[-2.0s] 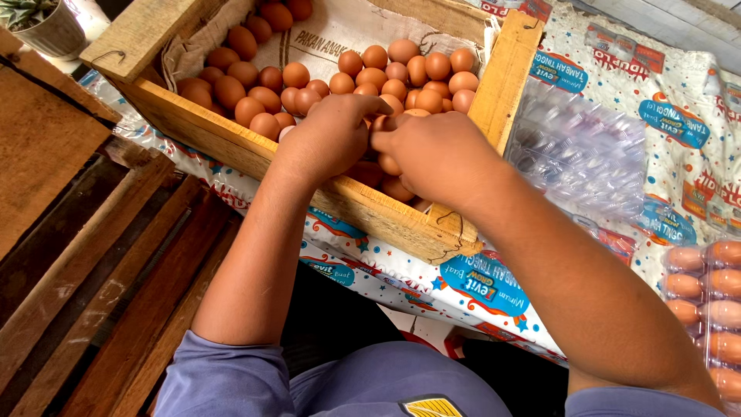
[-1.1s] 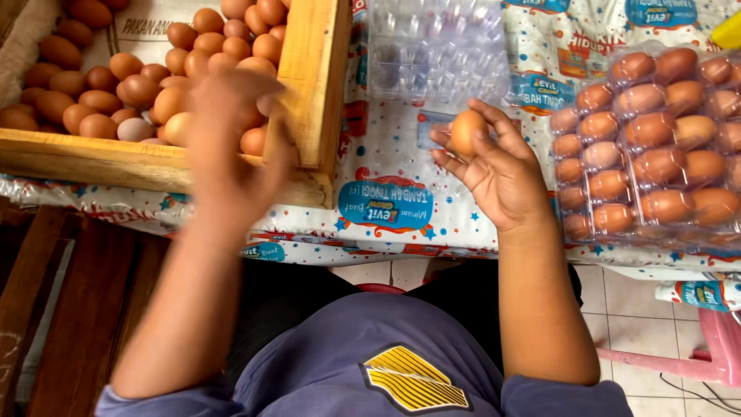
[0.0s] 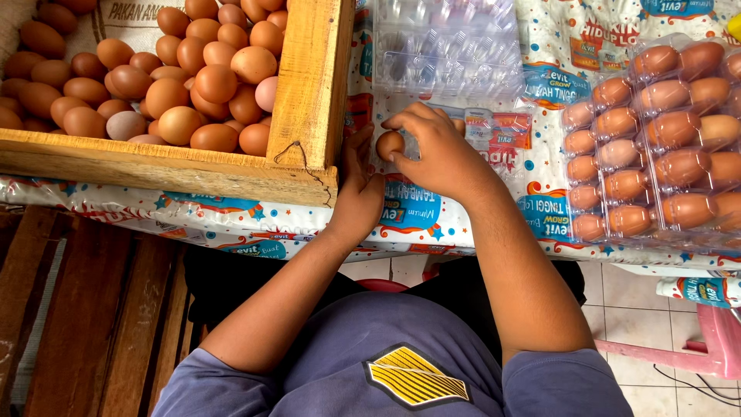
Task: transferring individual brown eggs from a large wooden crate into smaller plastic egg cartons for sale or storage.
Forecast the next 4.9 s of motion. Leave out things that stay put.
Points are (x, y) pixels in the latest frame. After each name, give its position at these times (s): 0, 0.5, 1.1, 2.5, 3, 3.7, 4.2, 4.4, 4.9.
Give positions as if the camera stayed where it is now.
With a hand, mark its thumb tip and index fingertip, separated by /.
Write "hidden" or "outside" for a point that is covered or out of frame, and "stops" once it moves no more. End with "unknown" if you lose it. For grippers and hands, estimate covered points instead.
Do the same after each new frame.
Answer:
left hand: (379, 173)/(370, 124) (402, 222)/(404, 196) (90, 35)/(106, 33) (385, 185)/(379, 138) (366, 171)/(369, 132) (379, 184)/(379, 138) (187, 46)/(197, 55) (183, 52)/(190, 53) (197, 65)/(188, 58)
right hand: (390, 158)/(387, 131) (385, 108)/(375, 76) (200, 86)/(203, 82) (395, 195)/(397, 165) (396, 190)/(392, 170) (391, 190)/(387, 167) (320, 96)/(316, 98) (197, 56)/(196, 47) (210, 64)/(224, 59)

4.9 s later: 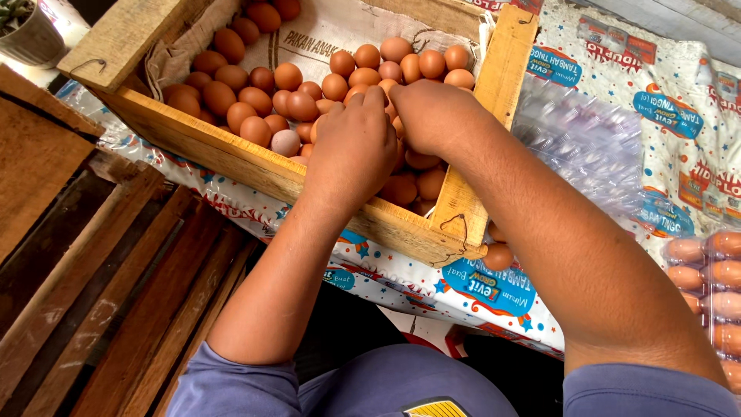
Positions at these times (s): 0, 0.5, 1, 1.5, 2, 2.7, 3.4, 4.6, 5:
light brown egg: hidden (575, 135) (556, 231) (542, 243) stops
pinkish brown egg: hidden hidden hidden hidden hidden hidden (417, 105) (614, 255) (594, 258)
left hand: (387, 122)/(379, 113) (384, 115)/(378, 113) (612, 303)/(630, 296) (532, 266)/(533, 229) (532, 380)/(551, 353) (380, 134)/(376, 133) (370, 126)/(367, 130) (554, 275)/(572, 280) (538, 269)/(547, 242)
right hand: (393, 122)/(399, 118) (608, 125)/(564, 115) (556, 244)/(568, 217) (548, 258)/(552, 233) (593, 245)/(594, 229) (415, 152)/(417, 142) (420, 101)/(406, 107) (588, 253)/(613, 234) (578, 259)/(582, 238)

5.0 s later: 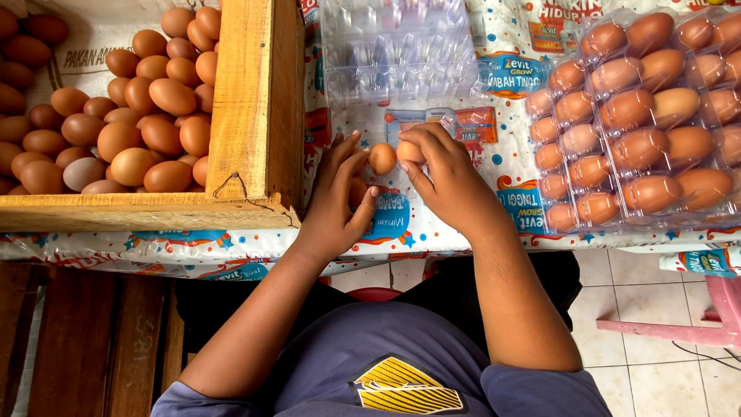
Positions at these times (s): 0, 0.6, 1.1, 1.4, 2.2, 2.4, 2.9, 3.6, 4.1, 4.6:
pale tan egg: hidden hidden hidden hidden hidden hidden hidden (409, 112) (458, 148) (441, 152)
left hand: (373, 186)/(371, 155) (377, 186)/(375, 150) (378, 187)/(374, 150) (374, 194)/(374, 159) (53, 122)/(66, 104) outside outside (20, 114)/(33, 111) (371, 210)/(385, 207) (372, 194)/(363, 166)
right hand: (406, 159)/(398, 137) (419, 165)/(405, 145) (420, 165)/(414, 145) (418, 165)/(412, 140) (103, 145)/(98, 139) (111, 167)/(112, 151) (92, 156)/(110, 167) (409, 127)/(406, 99) (455, 168)/(458, 133) (446, 175)/(440, 145)

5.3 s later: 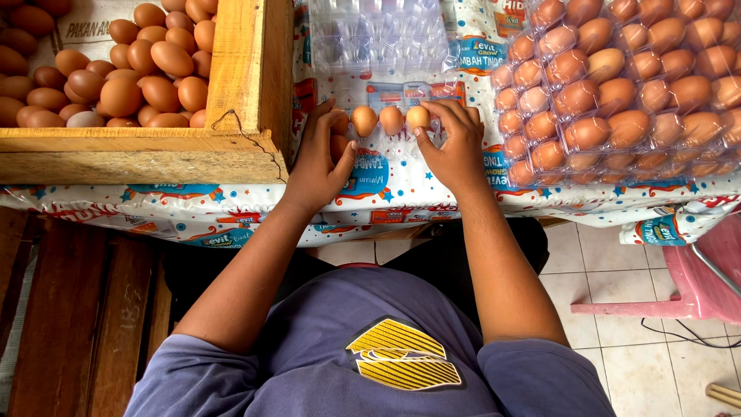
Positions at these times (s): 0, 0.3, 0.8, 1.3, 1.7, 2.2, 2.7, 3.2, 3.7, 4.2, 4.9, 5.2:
brown egg: hidden hidden hidden hidden hidden (289, 13) (451, 110) (363, 150) (360, 144) stops
left hand: (355, 141)/(346, 113) (355, 154)/(353, 128) (64, 27)/(75, 35) (61, 28)/(70, 53) (67, 28)/(79, 42) (76, 32)/(88, 35) (372, 144)/(380, 144) (328, 124)/(328, 112) (325, 123)/(328, 112) (312, 120)/(317, 106) (86, 56)/(108, 64) (74, 38)/(82, 26)
right hand: (419, 130)/(421, 105) (432, 132)/(432, 101) (341, 80)/(347, 81) (163, 91)/(172, 92) (157, 89)/(129, 36) (278, 21)/outside (439, 122)/(459, 85) (362, 159)/(363, 129) (356, 150)/(353, 127) (395, 135)/(388, 115) (419, 131)/(421, 128) (387, 105)/(392, 108)

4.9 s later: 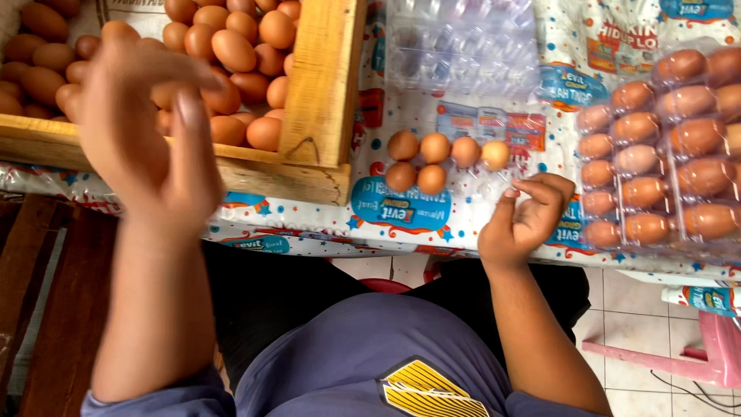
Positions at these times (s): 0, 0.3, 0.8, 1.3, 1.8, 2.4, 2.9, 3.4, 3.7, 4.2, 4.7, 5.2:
brown egg: hidden hidden (230, 115) (245, 124) outside (536, 151) (462, 180) stops
left hand: (185, 102)/(202, 102) (145, 37)/(156, 24) (162, 50)/(168, 63) (166, 56)/(173, 68) (158, 44)/(165, 63) (168, 74)/(184, 73) (429, 179)/(440, 180) (417, 158)/(431, 155) (410, 166)/(422, 165) (210, 41)/(204, 62) (140, 16)/(148, 35) outside/(129, 15)
right hand: (516, 191)/(518, 186) (490, 160)/(495, 163) (224, 115)/(233, 104) (238, 124)/(259, 124) outside (538, 156)/(547, 112) (473, 197)/(462, 170) (473, 187)/(470, 165) (477, 187)/(480, 162) (473, 126)/(475, 126) (222, 75)/(220, 68) (221, 87)/(228, 93)

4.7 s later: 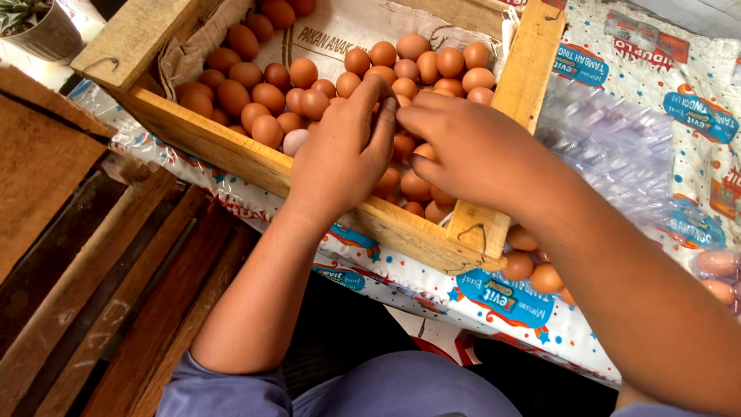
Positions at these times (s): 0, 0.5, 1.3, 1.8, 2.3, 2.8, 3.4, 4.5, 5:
brown egg: hidden hidden (528, 95) (733, 306) (664, 307) (665, 295) (663, 292) (663, 294) (690, 283)
left hand: (389, 106)/(382, 118) (373, 90)/(377, 101) (374, 91)/(370, 109) (426, 142)/(432, 142) (597, 298)/(606, 304) (562, 277)/(572, 268) (563, 274)/(570, 262) (630, 345)/(647, 342) (661, 305)/(709, 264)
right hand: (417, 158)/(418, 152) (381, 148)/(382, 152) (560, 74)/(509, 61) outside (632, 308)/(678, 293) (659, 305)/(678, 282) (654, 309)/(680, 278) (653, 311)/(667, 275) (669, 298)/(713, 263)

